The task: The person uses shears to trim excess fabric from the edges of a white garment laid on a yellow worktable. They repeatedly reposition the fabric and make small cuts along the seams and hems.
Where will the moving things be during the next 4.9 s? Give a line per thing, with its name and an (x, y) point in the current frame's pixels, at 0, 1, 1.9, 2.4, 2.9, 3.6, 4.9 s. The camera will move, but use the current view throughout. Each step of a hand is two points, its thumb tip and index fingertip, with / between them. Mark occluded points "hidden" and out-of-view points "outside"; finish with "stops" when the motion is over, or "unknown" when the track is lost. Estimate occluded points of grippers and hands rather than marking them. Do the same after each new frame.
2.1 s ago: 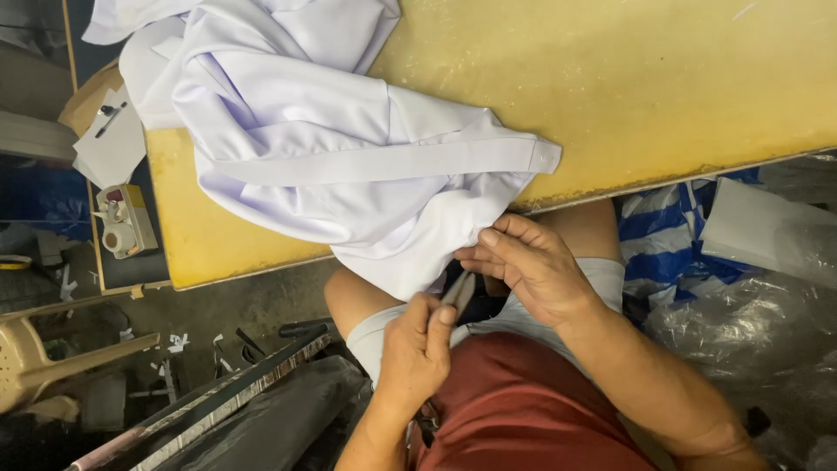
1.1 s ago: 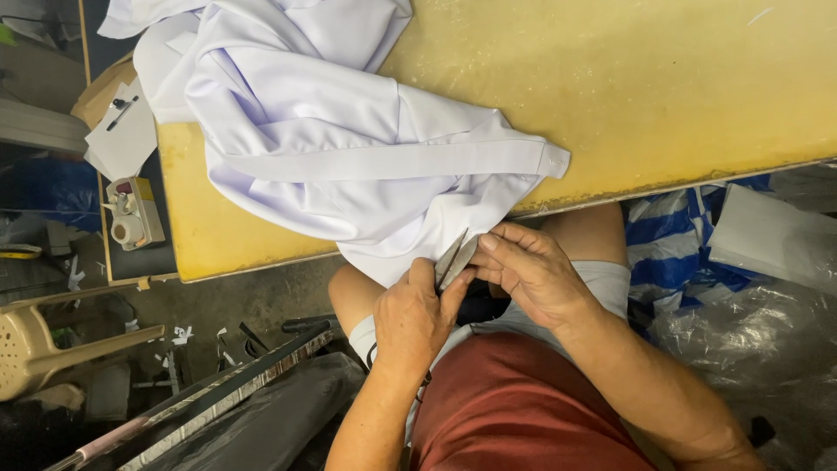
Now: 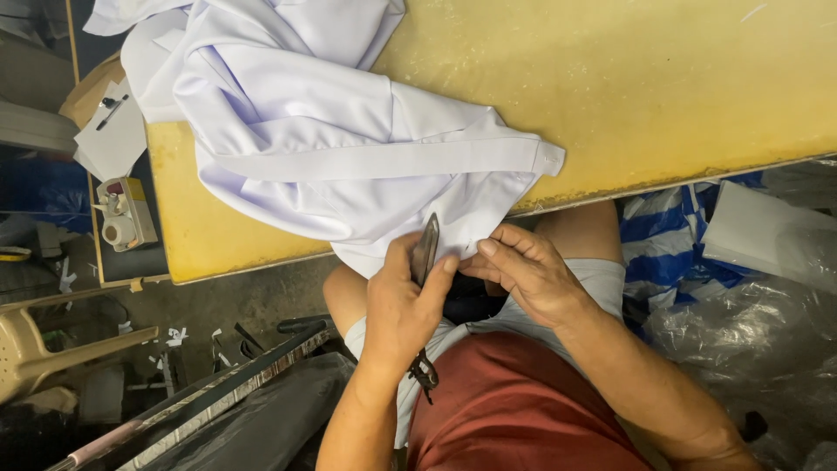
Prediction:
metal shears with black handles: (421, 275) (427, 258) (434, 269) (448, 280) (440, 274) (427, 270) (424, 285)
left hand: (453, 256)/(430, 251) (451, 237)/(440, 243) (459, 253)/(457, 255) (460, 250)/(453, 253) (463, 254)/(454, 249) (454, 246)/(455, 251) (456, 258)/(457, 261)
right hand: (484, 243)/(469, 248) (478, 241)/(458, 226) (474, 241)/(462, 241) (475, 248)/(470, 261) (475, 248)/(469, 255) (477, 249)/(459, 234) (473, 255)/(464, 261)

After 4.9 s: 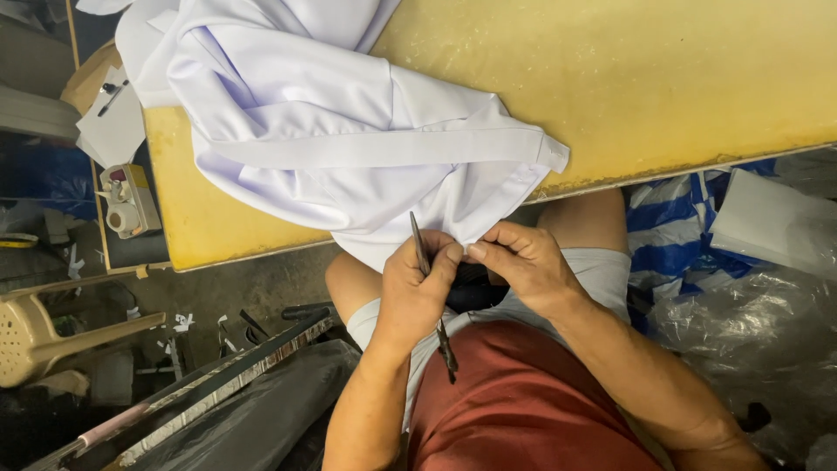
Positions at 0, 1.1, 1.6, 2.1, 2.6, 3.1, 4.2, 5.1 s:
white garment: (333, 126) (333, 127) (333, 127) (333, 126) (331, 127) (333, 124) (329, 133) (315, 110)
metal shears with black handles: (426, 275) (436, 298) (429, 295) (431, 296) (414, 286) (433, 258) (426, 283) (449, 177)
left hand: (458, 248)/(460, 251) (428, 290)/(429, 296) (459, 287)/(425, 284) (458, 287)/(429, 287) (437, 270)/(417, 258) (456, 239)/(452, 253) (447, 277)/(439, 255) (475, 183)/(441, 179)
right hand: (476, 245)/(467, 251) (477, 232)/(469, 236) (473, 238)/(456, 234) (472, 242)/(456, 242) (475, 243)/(459, 244) (483, 242)/(466, 234) (530, 221)/(522, 225) (538, 192)/(538, 182)

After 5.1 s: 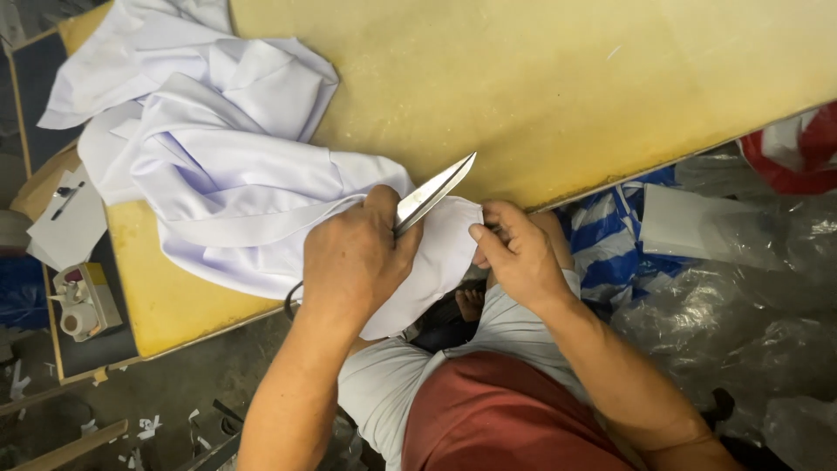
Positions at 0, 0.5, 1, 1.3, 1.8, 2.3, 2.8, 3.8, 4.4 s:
white garment: (268, 183) (254, 179) (256, 171) (256, 169) (271, 175) (272, 180) stops
metal shears with black handles: (392, 222) (377, 190) (388, 185) (387, 165) (409, 308) (420, 353) (424, 355) (423, 333) (419, 306)
left hand: (415, 224)/(386, 225) (401, 191)/(377, 187) (413, 184)/(389, 185) (406, 168)/(383, 155) (396, 272)/(423, 308) (418, 306)/(439, 346) (418, 309)/(443, 340) (441, 320)/(427, 345) (437, 282)/(424, 268)
right hand: (473, 224)/(472, 217) (454, 237)/(450, 227) (453, 233)/(452, 218) (463, 226)/(458, 228) (449, 224)/(451, 240) (451, 247)/(437, 247) (446, 253)/(441, 261) (450, 268)/(445, 278) (456, 247)/(455, 264)

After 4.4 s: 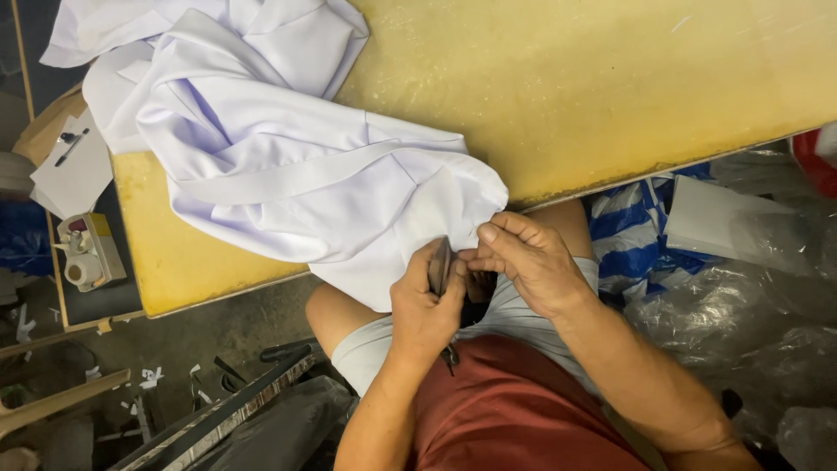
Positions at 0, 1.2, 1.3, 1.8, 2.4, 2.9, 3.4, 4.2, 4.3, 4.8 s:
white garment: (297, 145) (300, 154) (294, 156) (264, 116) (271, 134) (252, 129) (262, 145) (267, 155) stops
metal shears with black handles: (439, 288) (346, 291) (341, 286) (271, 197) (347, 350) (310, 178) (326, 286) (330, 299) (343, 328) (373, 367)
left hand: (460, 264)/(447, 249) (359, 270)/(316, 241) (359, 267)/(327, 242) (290, 189)/(263, 178) (382, 338)/(357, 332) (343, 147)/(320, 134) (351, 254)/(350, 262) (324, 281)/(325, 273) (329, 305)/(352, 309) (359, 322)/(387, 355)
right hand: (484, 230)/(482, 247) (455, 231)/(484, 250) (448, 229)/(473, 250) (394, 193)/(396, 215) (403, 195)/(393, 209) (383, 224)/(379, 241) (376, 247)/(368, 246) (375, 256)/(372, 263) stops

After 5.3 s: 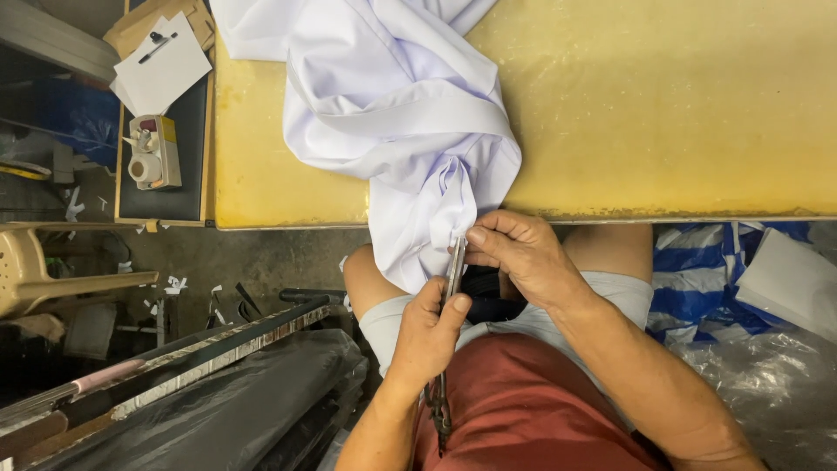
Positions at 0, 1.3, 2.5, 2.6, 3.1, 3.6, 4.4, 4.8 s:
metal shears with black handles: (445, 317) (448, 321) (428, 270) (434, 269) (428, 269) (424, 272) (437, 290) (426, 288)
left hand: (462, 293)/(458, 309) (465, 299)/(463, 317) (455, 238)/(455, 247) (455, 243)/(457, 253) (461, 240)/(458, 255) (453, 243)/(442, 268) (448, 250)/(447, 252) (451, 257)/(454, 262)
right hand: (472, 231)/(464, 234) (472, 241)/(466, 250) (483, 243)/(472, 248) (480, 241)/(469, 245) (483, 243)/(473, 247) (481, 241)/(471, 248) (463, 251)/(458, 257) (464, 252)/(459, 258)

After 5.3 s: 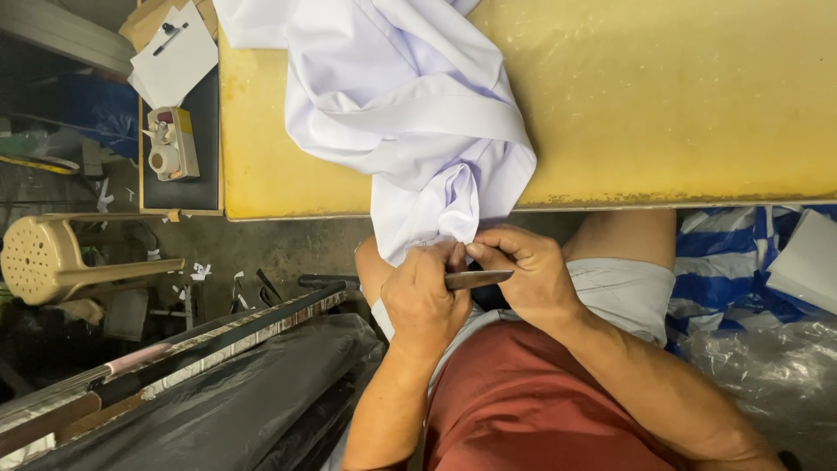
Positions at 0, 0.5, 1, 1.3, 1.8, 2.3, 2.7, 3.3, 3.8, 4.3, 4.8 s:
metal shears with black handles: (447, 281) (435, 279) (431, 282) (420, 295) (429, 310) (432, 301) (432, 302) (433, 303) (433, 308) stops
left hand: (457, 244)/(452, 253) (456, 250)/(456, 250) (455, 251)/(456, 253) (442, 261)/(444, 261) (422, 299)/(418, 302) (463, 292)/(423, 289) (461, 289)/(426, 289) (462, 291)/(427, 295) (463, 295)/(430, 303) (463, 297)/(430, 309) (463, 297)/(435, 304)

